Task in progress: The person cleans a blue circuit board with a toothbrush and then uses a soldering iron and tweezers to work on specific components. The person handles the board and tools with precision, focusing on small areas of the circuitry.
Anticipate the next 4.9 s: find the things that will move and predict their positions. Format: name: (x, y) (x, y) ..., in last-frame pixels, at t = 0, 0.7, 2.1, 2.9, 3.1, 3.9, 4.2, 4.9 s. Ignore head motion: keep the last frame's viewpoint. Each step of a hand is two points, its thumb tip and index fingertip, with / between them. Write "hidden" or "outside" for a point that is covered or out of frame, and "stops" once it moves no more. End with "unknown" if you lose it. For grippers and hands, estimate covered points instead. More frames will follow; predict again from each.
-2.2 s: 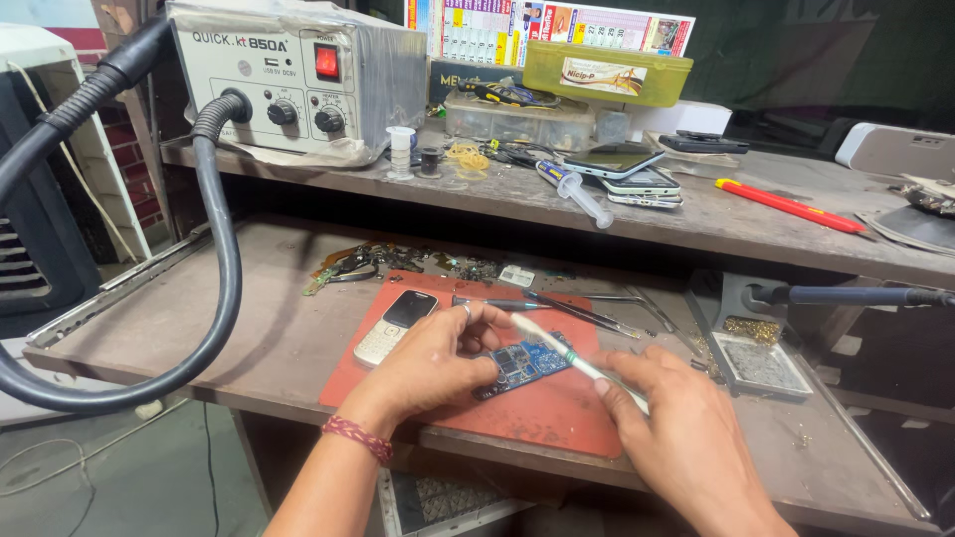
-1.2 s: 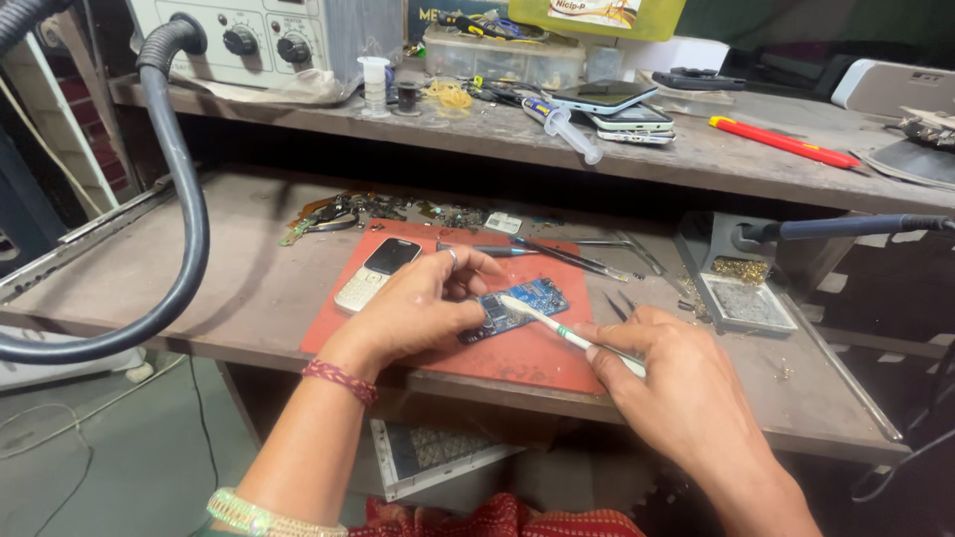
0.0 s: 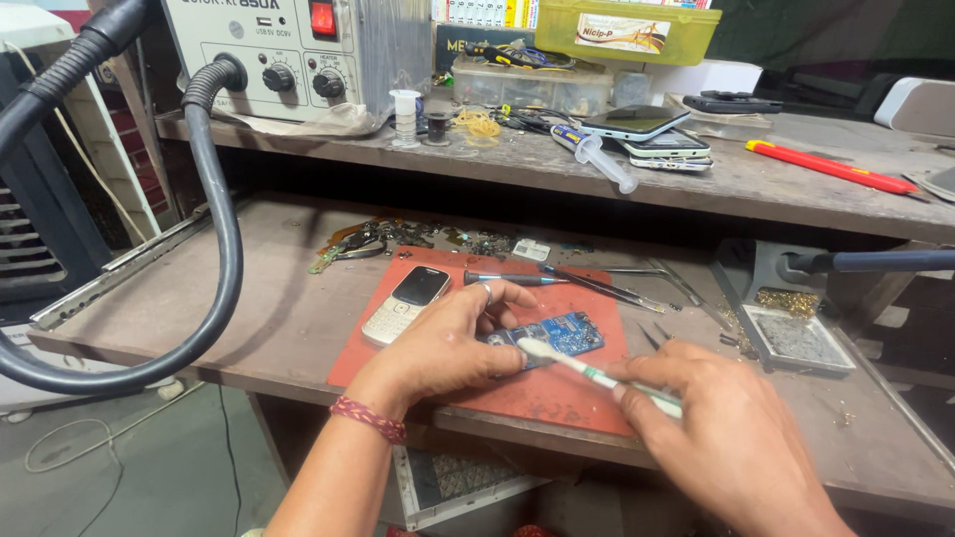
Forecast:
white and green toothbrush: (595, 374) (589, 374) (602, 371) (617, 349) (611, 342) (588, 370) (592, 370) (611, 341)
right hand: (634, 399)/(630, 379) (623, 396)/(620, 378) (622, 386)/(625, 364) (651, 378)/(644, 351) (644, 365)/(640, 340) (618, 389)/(610, 369) (626, 395)/(622, 376) (644, 363)/(638, 340)

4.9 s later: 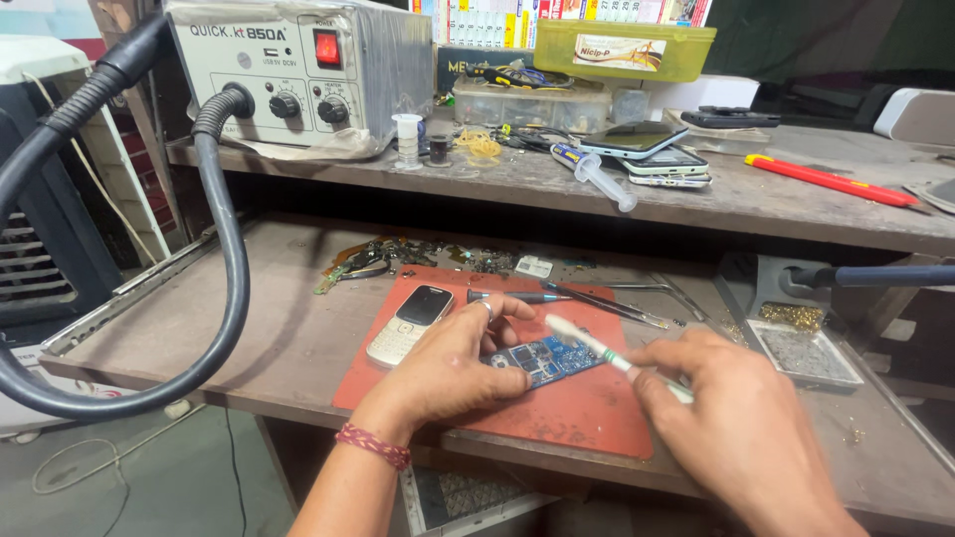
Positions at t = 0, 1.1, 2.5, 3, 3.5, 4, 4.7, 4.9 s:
white and green toothbrush: (615, 358) (588, 383) (579, 395) (587, 400) (600, 405) (588, 373) (569, 391) (574, 388)
left hand: (524, 387)/(528, 326) (525, 389)/(528, 326) (526, 389)/(528, 319) (529, 387)/(531, 318) (526, 387)/(529, 317) (486, 336)/(500, 288) (484, 358)/(506, 296) (481, 361)/(508, 295)
right hand: (648, 381)/(642, 357) (612, 405)/(608, 373) (603, 419)/(592, 386) (610, 419)/(597, 399) (632, 428)/(630, 410) (622, 401)/(614, 366) (605, 419)/(590, 388) (603, 417)/(596, 390)

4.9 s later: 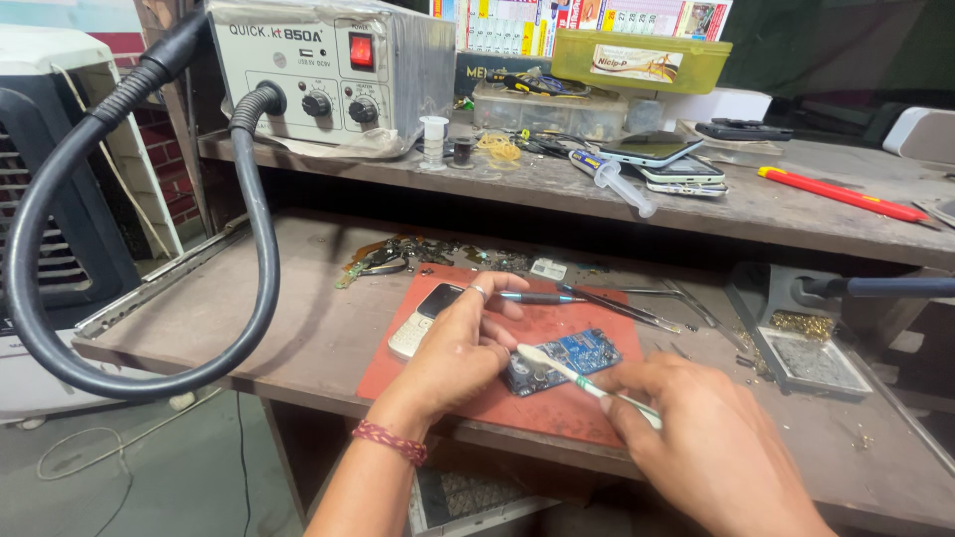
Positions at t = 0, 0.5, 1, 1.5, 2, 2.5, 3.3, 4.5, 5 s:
white and green toothbrush: (586, 383) (585, 391) (598, 402) (595, 393) (583, 388) (609, 375) (579, 364) (627, 320) (618, 328)
left hand: (497, 354)/(524, 291) (501, 351)/(524, 289) (507, 354)/(518, 288) (507, 352)/(516, 290) (507, 352)/(521, 294) (506, 356)/(520, 296) (489, 333)/(512, 291) (530, 341)/(530, 302) (512, 332)/(515, 297)
right hand: (615, 411)/(608, 386) (620, 421)/(605, 392) (634, 427)/(628, 402) (631, 419)/(612, 387) (613, 401)/(603, 379) (648, 385)/(629, 365) (604, 374)/(593, 354) (648, 341)/(647, 322) (637, 346)/(635, 319)

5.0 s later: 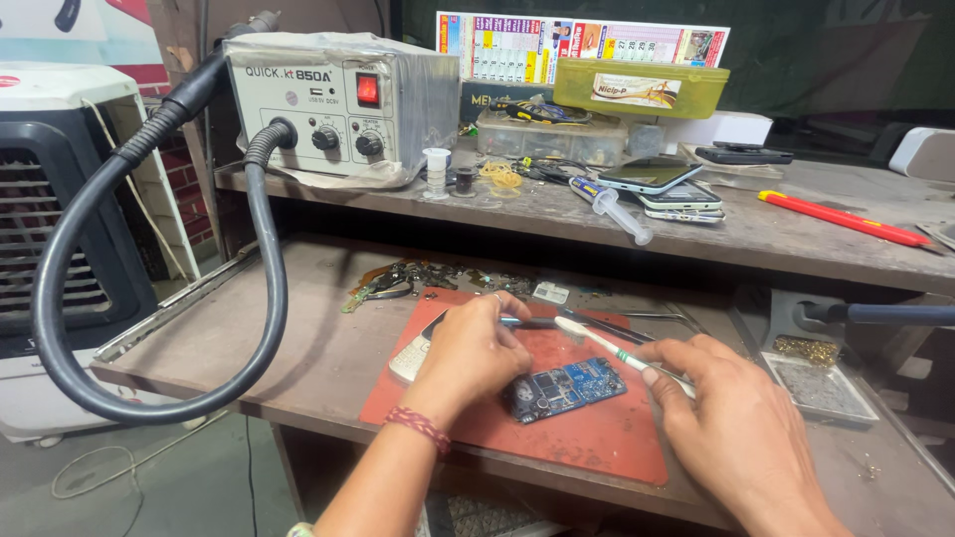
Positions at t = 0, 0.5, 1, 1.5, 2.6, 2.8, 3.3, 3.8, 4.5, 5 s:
white and green toothbrush: (625, 357) (613, 363) (606, 363) (614, 379) (599, 401) (595, 389) (595, 404) (627, 378) (625, 386) (624, 401)
left hand: (520, 359)/(523, 324) (498, 350)/(508, 305) (485, 348)/(501, 303) (502, 368)/(503, 337) (500, 383)/(509, 334) (500, 386)/(508, 335) (499, 382)/(508, 332) (499, 380)/(510, 339) (530, 375)/(555, 336) (529, 379)/(551, 337)
right hand: (644, 375)/(643, 348) (632, 379)/(630, 352) (629, 384)/(626, 353) (622, 390)/(630, 366) (592, 405)/(601, 393) (592, 394)/(600, 381) (592, 409)/(602, 397) (628, 384)/(641, 373) (627, 390)/(631, 374) (637, 408)/(643, 407)

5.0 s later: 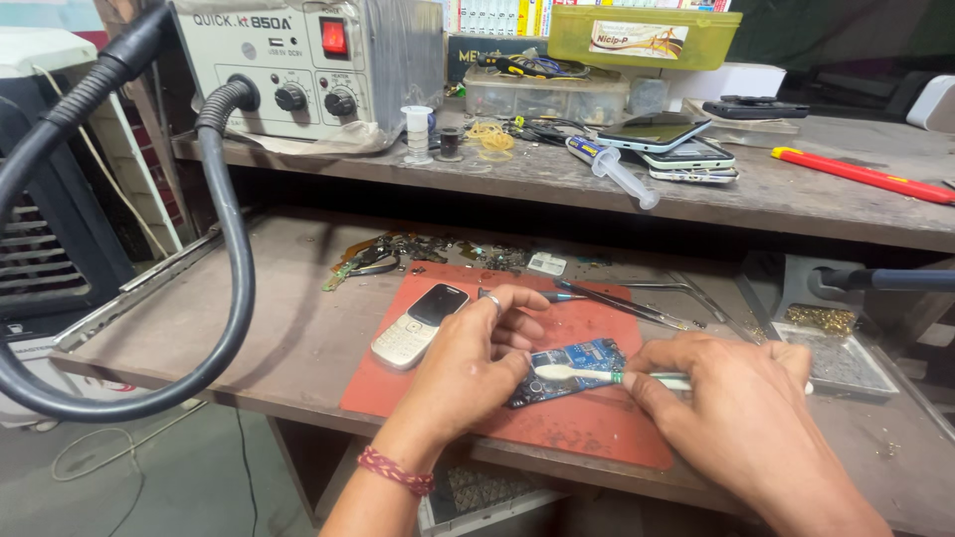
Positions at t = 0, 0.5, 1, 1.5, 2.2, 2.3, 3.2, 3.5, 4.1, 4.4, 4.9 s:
white and green toothbrush: (621, 377) (620, 372) (630, 364) (629, 377) (621, 381) (628, 367) (609, 378) (609, 379) (608, 396) (635, 399) (644, 369)
left hand: (519, 358)/(543, 312) (518, 361)/(539, 314) (516, 363)/(539, 316) (522, 364)/(539, 315) (521, 363)/(541, 315) (519, 363)/(542, 315) (522, 362)/(543, 316) (522, 362)/(540, 319) (521, 361)/(539, 314) (519, 364)/(539, 317) (551, 374)/(546, 324)
right hand: (635, 384)/(641, 383) (628, 382)/(633, 379) (637, 370)/(645, 361) (636, 385)/(645, 381) (637, 393)/(639, 378) (638, 378)/(646, 361) (628, 393)/(632, 383) (628, 393)/(630, 380) (634, 410)/(627, 395) (658, 412)/(661, 394) (659, 382)/(667, 358)

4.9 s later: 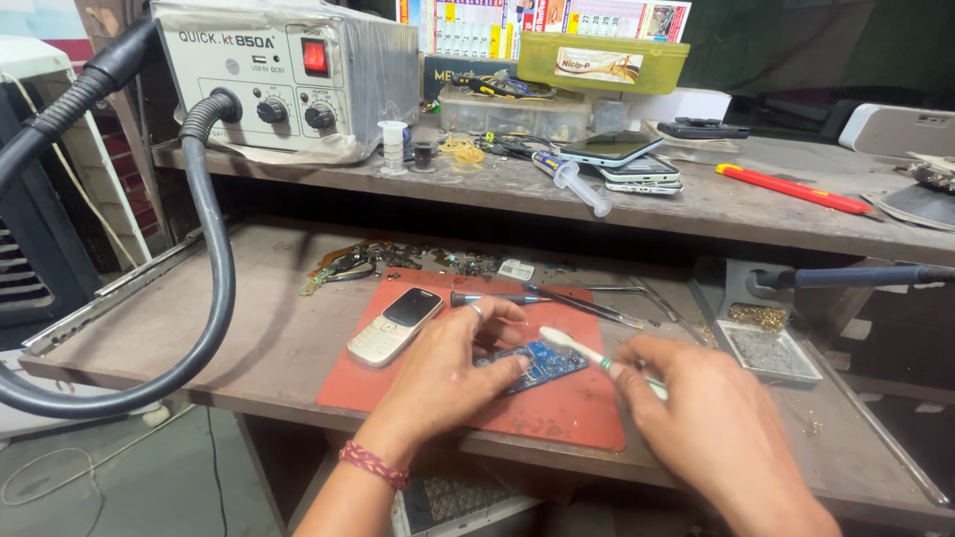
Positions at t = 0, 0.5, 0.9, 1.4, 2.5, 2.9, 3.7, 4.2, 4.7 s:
white and green toothbrush: (604, 361) (587, 367) (590, 379) (595, 391) (604, 377) (600, 388) (595, 367) (595, 369) (603, 360)
left hand: (520, 367)/(516, 321) (531, 390)/(523, 324) (530, 390)/(522, 327) (529, 386)/(523, 326) (548, 387)/(531, 301) stops
right hand: (618, 372)/(625, 351) (600, 380)/(604, 357) (602, 390)/(605, 366) (609, 402)/(615, 377) (616, 390)/(627, 364) (618, 406)/(624, 389) (602, 370)/(612, 352) (609, 379)/(613, 365) (617, 371)/(626, 363)

